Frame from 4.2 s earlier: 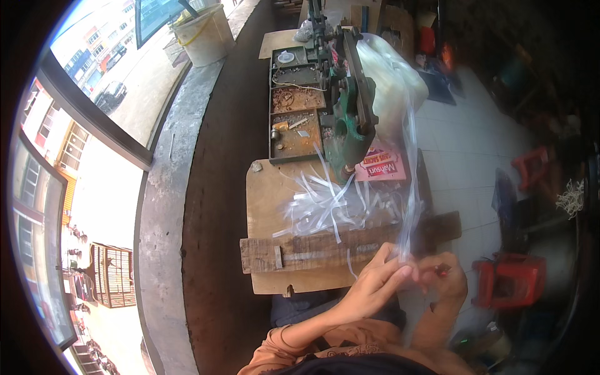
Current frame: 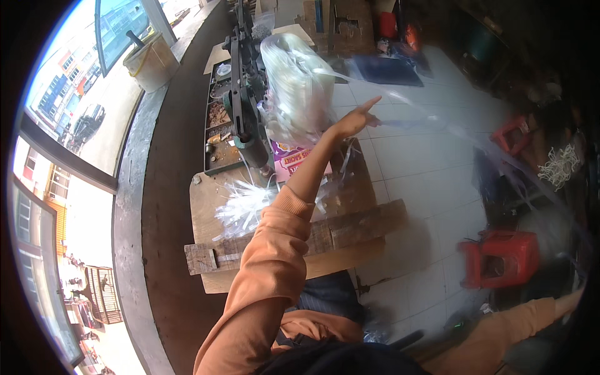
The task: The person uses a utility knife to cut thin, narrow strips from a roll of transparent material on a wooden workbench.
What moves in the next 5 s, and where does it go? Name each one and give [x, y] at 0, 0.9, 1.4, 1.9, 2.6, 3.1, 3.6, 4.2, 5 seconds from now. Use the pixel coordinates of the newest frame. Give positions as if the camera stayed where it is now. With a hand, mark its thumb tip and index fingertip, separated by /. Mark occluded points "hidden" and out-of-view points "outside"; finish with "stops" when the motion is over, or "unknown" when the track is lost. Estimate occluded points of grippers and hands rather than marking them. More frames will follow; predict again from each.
red utility knife: hidden hidden [484, 263] [470, 259] [454, 254] [442, 251] [425, 256] [337, 271] [543, 208]
long transparent plastic strip bundle: [497, 155] [503, 103] [460, 239] [445, 231] [428, 223] [421, 201] [403, 204] [323, 244] [358, 291]
left hand: [373, 120]/[378, 98] [365, 100]/[346, 108] [435, 255]/[457, 252] [347, 282]/[381, 262] [260, 242]/[273, 230] [274, 220]/[267, 190] [261, 232]/[268, 205] [320, 293]/[320, 281] [215, 298]/[215, 292]

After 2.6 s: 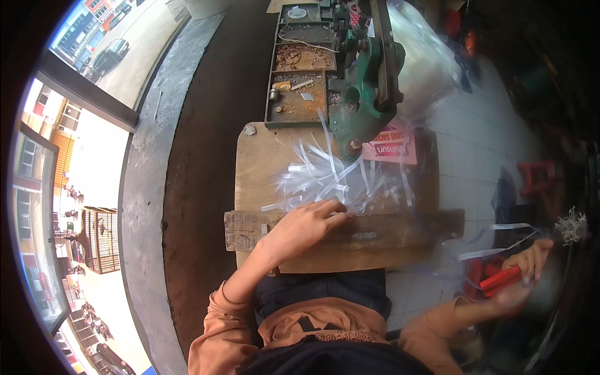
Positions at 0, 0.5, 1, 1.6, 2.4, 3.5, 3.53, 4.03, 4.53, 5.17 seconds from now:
red utility knife: [500, 278] [490, 272] [477, 273] [428, 279] [557, 261] [450, 267] [454, 267] [464, 238] [373, 281] [384, 276]
long transparent plastic strip bundle: [487, 244] [486, 221] [473, 220] [409, 244] [414, 293] [374, 267] [374, 267] [371, 248] [345, 259] [361, 261]
pile of cut transparent strips: [333, 180] [340, 184] [346, 188] [331, 183] stops
left hand: [324, 222]/[342, 210] [344, 199]/[343, 163] [325, 209]/[344, 182] [387, 292]/[387, 279] [272, 289]/[270, 279] [325, 269]/[316, 266] [323, 268]/[314, 264] [305, 254]/[301, 254] [339, 262]/[338, 257] [358, 260]/[353, 235]
right hand: [546, 249]/[548, 243] [533, 242]/[536, 236] [521, 244]/[522, 237] [408, 261]/[401, 261] [560, 243]/[558, 238] [429, 267]/[432, 262] [433, 267]/[436, 262] [450, 238]/[453, 237] [350, 266]/[356, 253] [360, 259]/[361, 256]

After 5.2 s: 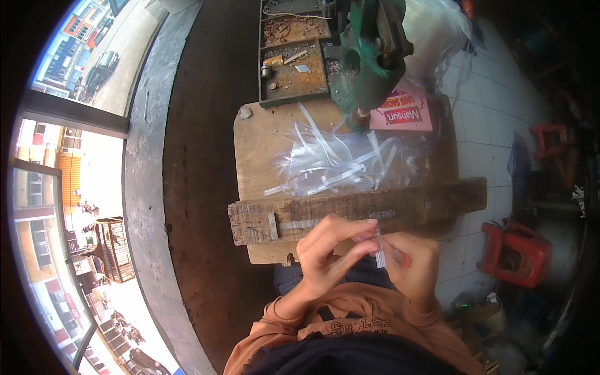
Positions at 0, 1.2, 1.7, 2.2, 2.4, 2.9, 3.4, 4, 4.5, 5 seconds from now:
red utility knife: [405, 261] [400, 258] [389, 259] [388, 263] [388, 263] [395, 261] [468, 228] [352, 263] [320, 242] [308, 239]
long transparent plastic strip bundle: [379, 246] [362, 232] [365, 227] [362, 228] [363, 229] [348, 230] [382, 222] [315, 253] [291, 235] [287, 237]
left hand: [375, 246]/[368, 218] [364, 236]/[363, 224] [359, 231]/[357, 221] [359, 235]/[361, 219] [354, 230]/[358, 216] [310, 216]/[313, 204] [305, 230]/[306, 220] [307, 252]/[307, 243] [272, 244]/[267, 233] [268, 248]/[270, 243]
right hand: [378, 243]/[379, 239] [373, 244]/[374, 225] [378, 236]/[373, 215] [374, 238]/[371, 214] [370, 239]/[369, 215] [376, 245]/[379, 238] [464, 211]/[468, 199] [327, 258]/[319, 243] [303, 247]/[306, 233] [296, 237]/[304, 234]

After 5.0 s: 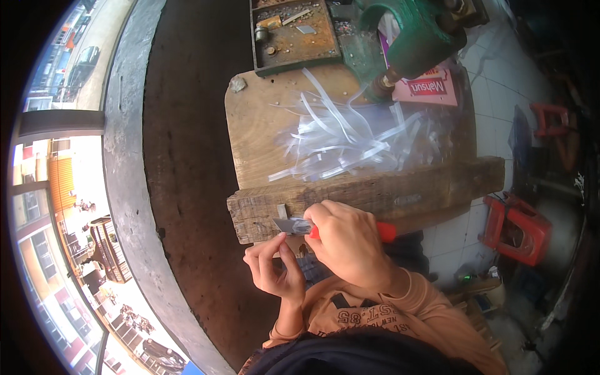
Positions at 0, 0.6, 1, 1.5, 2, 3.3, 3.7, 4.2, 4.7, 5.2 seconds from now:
red utility knife: [323, 230] [321, 228] [319, 226] [343, 221] [486, 184] [472, 228] [473, 247] [473, 249] [473, 252] [449, 232]
long transparent plastic strip bundle: [298, 228] [296, 227] [297, 225] [309, 222] [384, 205] [395, 202] [392, 204] [385, 204] [399, 201] [402, 202]
left hand: [277, 241]/[279, 236] [294, 253]/[296, 245] [320, 259]/[303, 244] [305, 254]/[303, 226] [303, 249]/[327, 213] [295, 255]/[322, 218] [296, 255]/[322, 219] [329, 222]/[339, 161] [424, 201]/[449, 193] [423, 203]/[451, 194]
right hand: [310, 229]/[318, 224] [309, 228]/[317, 223] [311, 229]/[314, 219] [338, 219]/[344, 214] [465, 191]/[469, 191] [459, 210]/[464, 188] [454, 229]/[437, 195] [450, 227]/[435, 193] [430, 224]/[433, 192] [443, 230]/[455, 215]

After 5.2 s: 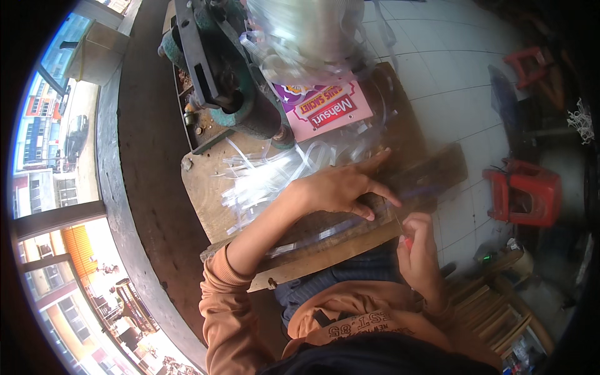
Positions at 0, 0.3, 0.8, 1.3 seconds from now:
red utility knife: [407, 242] [398, 232] [398, 228] [397, 227]
right hand: [402, 241]/[407, 225] [393, 233]/[398, 231] stops

